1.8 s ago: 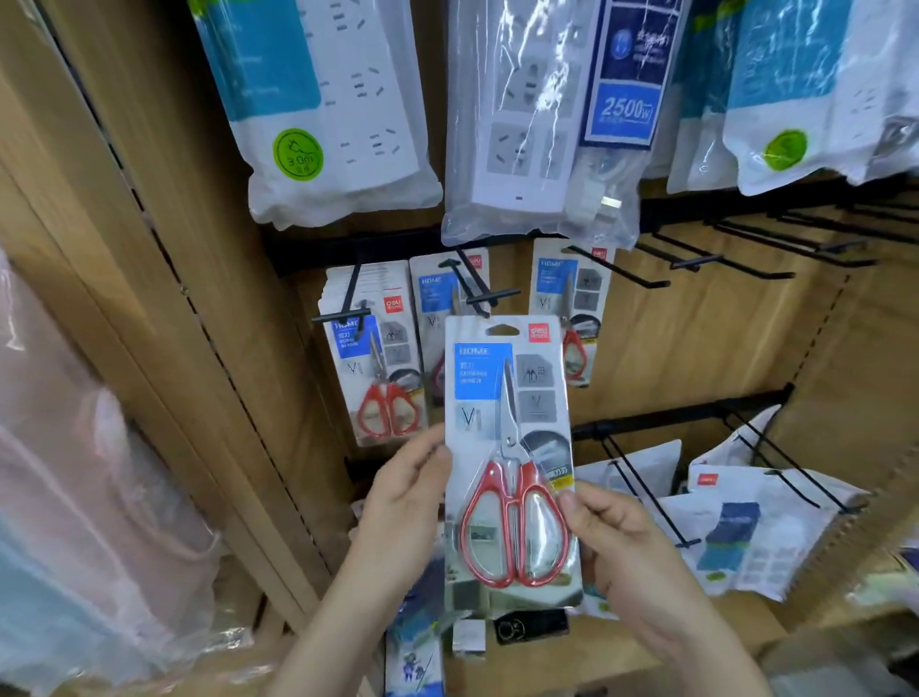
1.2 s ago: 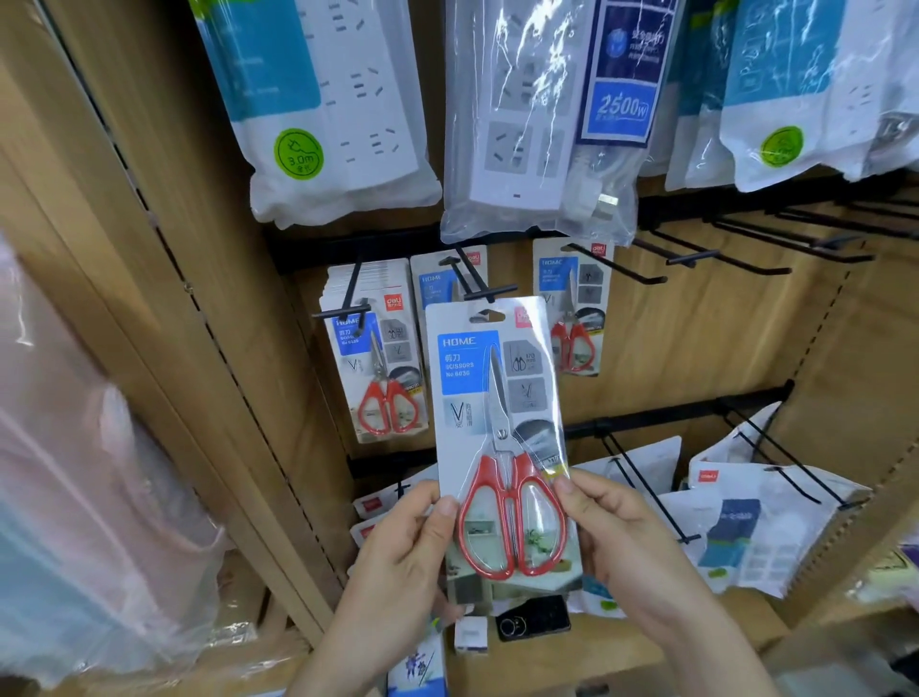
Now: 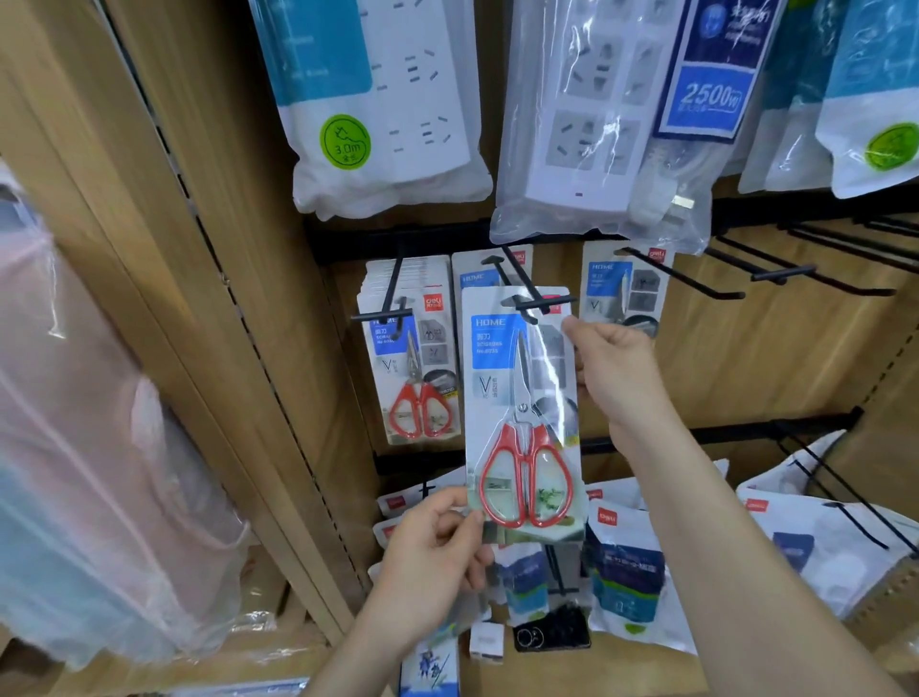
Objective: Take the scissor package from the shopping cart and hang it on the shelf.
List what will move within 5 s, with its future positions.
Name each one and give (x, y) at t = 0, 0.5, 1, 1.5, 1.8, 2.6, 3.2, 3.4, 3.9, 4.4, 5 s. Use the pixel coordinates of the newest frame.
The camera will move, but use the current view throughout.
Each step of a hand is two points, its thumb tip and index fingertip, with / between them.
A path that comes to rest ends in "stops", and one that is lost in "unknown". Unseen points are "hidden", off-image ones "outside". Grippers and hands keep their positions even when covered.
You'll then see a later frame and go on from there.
red-handled scissors pack: (523, 414) (513, 362) (503, 327) stops
black scissors on red-and-white card: hidden hidden hidden hidden hidden outside outside outside outside outside (764, 662)
left hand: (477, 509)/(501, 503) (475, 460)/(486, 441) (445, 523)/(476, 516) (533, 674)/outside outside outside outside outside outside outside (721, 661)/(814, 659)
right hand: (564, 317)/(548, 351) (544, 308)/(538, 329) (580, 357)/(565, 362) outside outside outside outside outside outside outside outside

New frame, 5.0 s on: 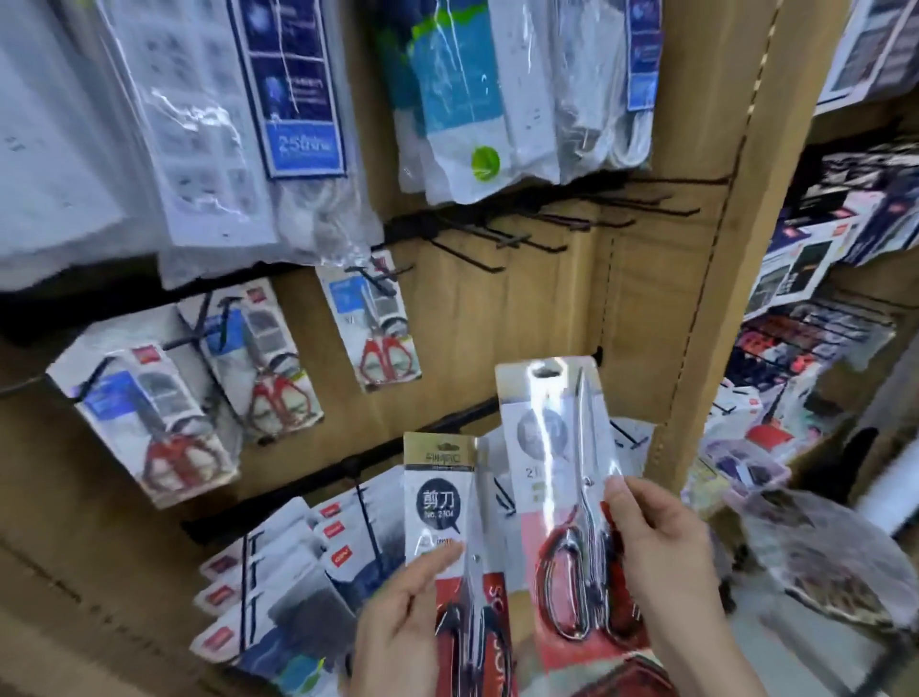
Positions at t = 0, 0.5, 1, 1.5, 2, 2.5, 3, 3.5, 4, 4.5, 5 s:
black scissors on red-and-white card: (570, 510) (566, 397) (540, 347) (523, 340) (505, 330) (498, 326) (459, 304) (413, 290) stops
black scissors on red-and-white card: (452, 568) (525, 482) (526, 488) (484, 485) (471, 464) (469, 462) (443, 429) (406, 416) (445, 419) (483, 412) (491, 391)
left hand: (434, 581)/(474, 550) (537, 422)/(562, 471) (513, 400)/(502, 448) (489, 400)/(486, 438) (477, 395)/(474, 433) (476, 389)/(470, 427) (444, 365)/(437, 396) (400, 401)/(415, 397) (427, 407)/(434, 359) (454, 416)/(461, 404) (455, 406)/(466, 392)
right hand: (609, 484)/(594, 506) (620, 389)/(602, 420) (561, 326)/(558, 374) (545, 353)/(536, 380) (532, 299)/(540, 255) (495, 238)/(505, 259) (500, 253)/(493, 256) (496, 336)/(519, 270) (466, 402)/(471, 381) (499, 406)/(488, 398) (492, 442)/(491, 397)

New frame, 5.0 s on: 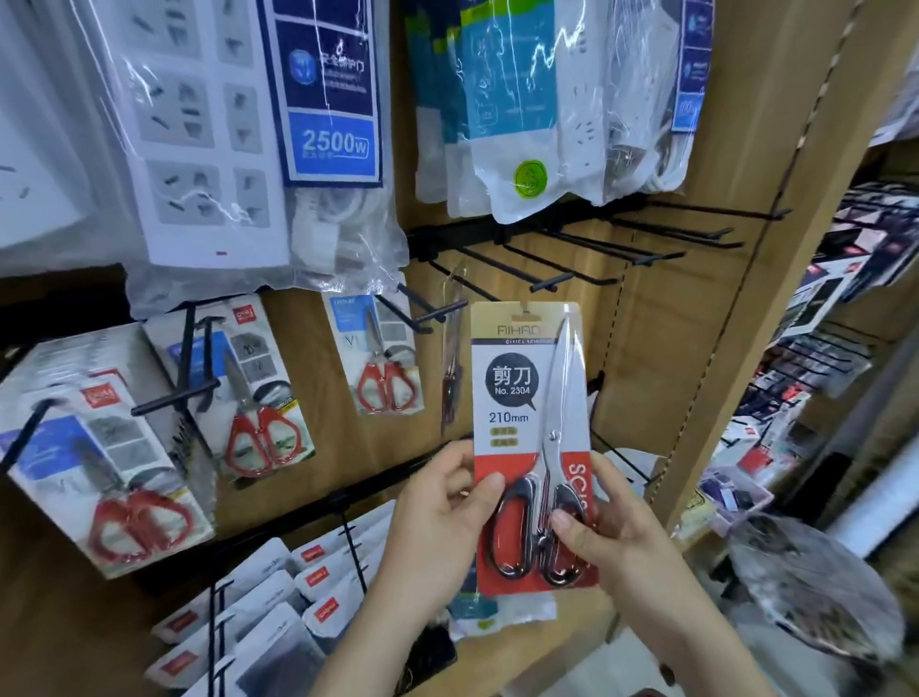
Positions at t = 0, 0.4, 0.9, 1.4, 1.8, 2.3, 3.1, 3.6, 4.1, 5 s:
black scissors on red-and-white card: (533, 446) (532, 445) (482, 389) (442, 360) (443, 339) stops
black scissors on blue-and-white card: hidden hidden hidden hidden hidden outside outside outside outside (800, 677)
left hand: (498, 468)/(511, 452) (488, 432)/(489, 479) (473, 444)/(461, 384) (429, 426)/(441, 377) (446, 511)/(465, 476) outside outside outside outside outside
right hand: (545, 516)/(541, 459) (557, 484)/(550, 442) (536, 445)/(532, 417) (545, 480)/(533, 463) (709, 629)/(694, 614) outside outside outside outside outside

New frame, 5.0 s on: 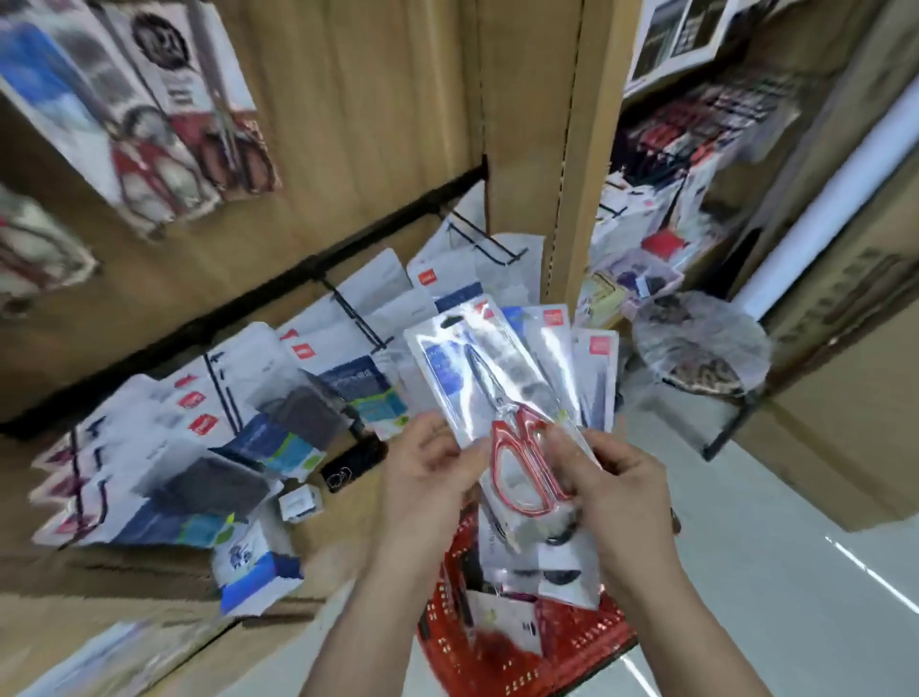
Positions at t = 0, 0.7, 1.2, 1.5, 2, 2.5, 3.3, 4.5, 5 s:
small red-handled scissors pack: (498, 420) outside outside outside outside outside outside stops
black scissors on blue-and-white card: (546, 366) outside outside outside outside outside outside (281, 268) (303, 242)
black scissors on blue-and-white card: (595, 385) outside hidden outside outside outside outside outside outside
left hand: (495, 436)/(478, 414) outside outside outside outside outside outside (295, 140)/(284, 204) (321, 150)/(273, 198)
right hand: (548, 430)/(539, 450) outside outside outside outside outside outside (383, 117)/(364, 89) (383, 118)/(370, 108)

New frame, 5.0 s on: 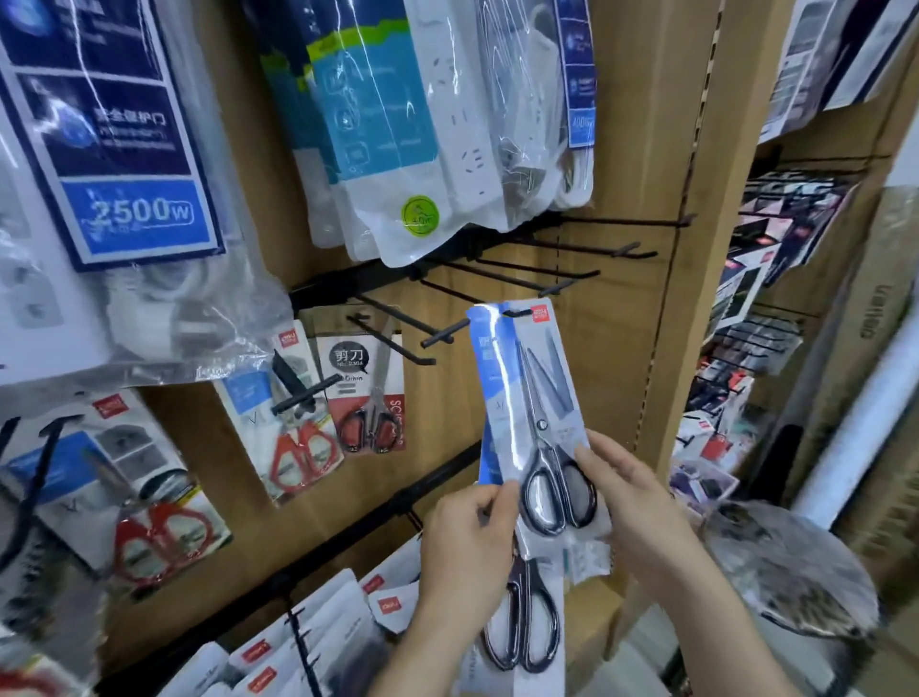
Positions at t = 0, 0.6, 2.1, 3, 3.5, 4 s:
black scissors on blue-and-white card: (520, 582) (466, 535) (565, 443) (525, 409) (475, 364) (433, 336)
black scissors on blue-and-white card: (534, 424) (479, 350) (469, 327) (469, 327) hidden hidden
left hand: (516, 476)/(488, 533) (439, 505)/(469, 476) (538, 360)/(516, 395) (479, 344)/(486, 369) (441, 351)/(446, 322) (464, 479)/(483, 445)
right hand: (570, 449)/(551, 434) (521, 392)/(526, 376) (623, 472)/(574, 480) (608, 447)/(573, 483) (553, 418)/(547, 392) (630, 552)/(618, 528)

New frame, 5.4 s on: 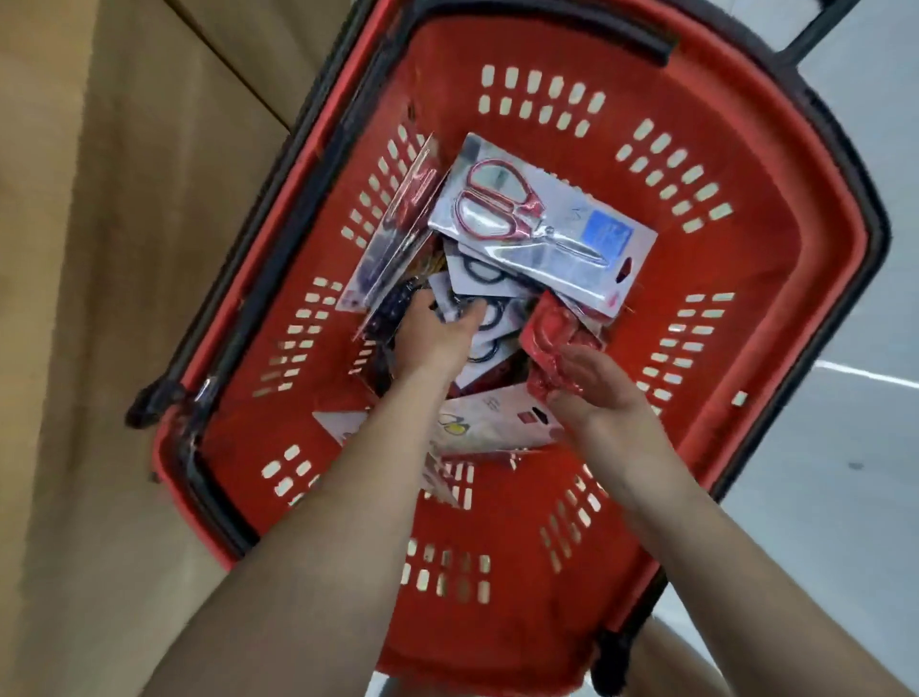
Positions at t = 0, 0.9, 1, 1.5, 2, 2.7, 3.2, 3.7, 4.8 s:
black scissors on blue-and-white card: (477, 313) (405, 401) (424, 400) (341, 368) hidden hidden hidden hidden hidden
black scissors on blue-and-white card: (485, 356) (431, 538) (447, 544) outside hidden hidden hidden hidden hidden
left hand: (483, 301)/(449, 304) (354, 490)/(349, 442) (374, 499)/(362, 449) (215, 499)/(270, 470) unknown
right hand: (549, 395)/(553, 344) (425, 450)/(489, 354) (435, 443)/(497, 339) (377, 454)/(465, 252) unknown

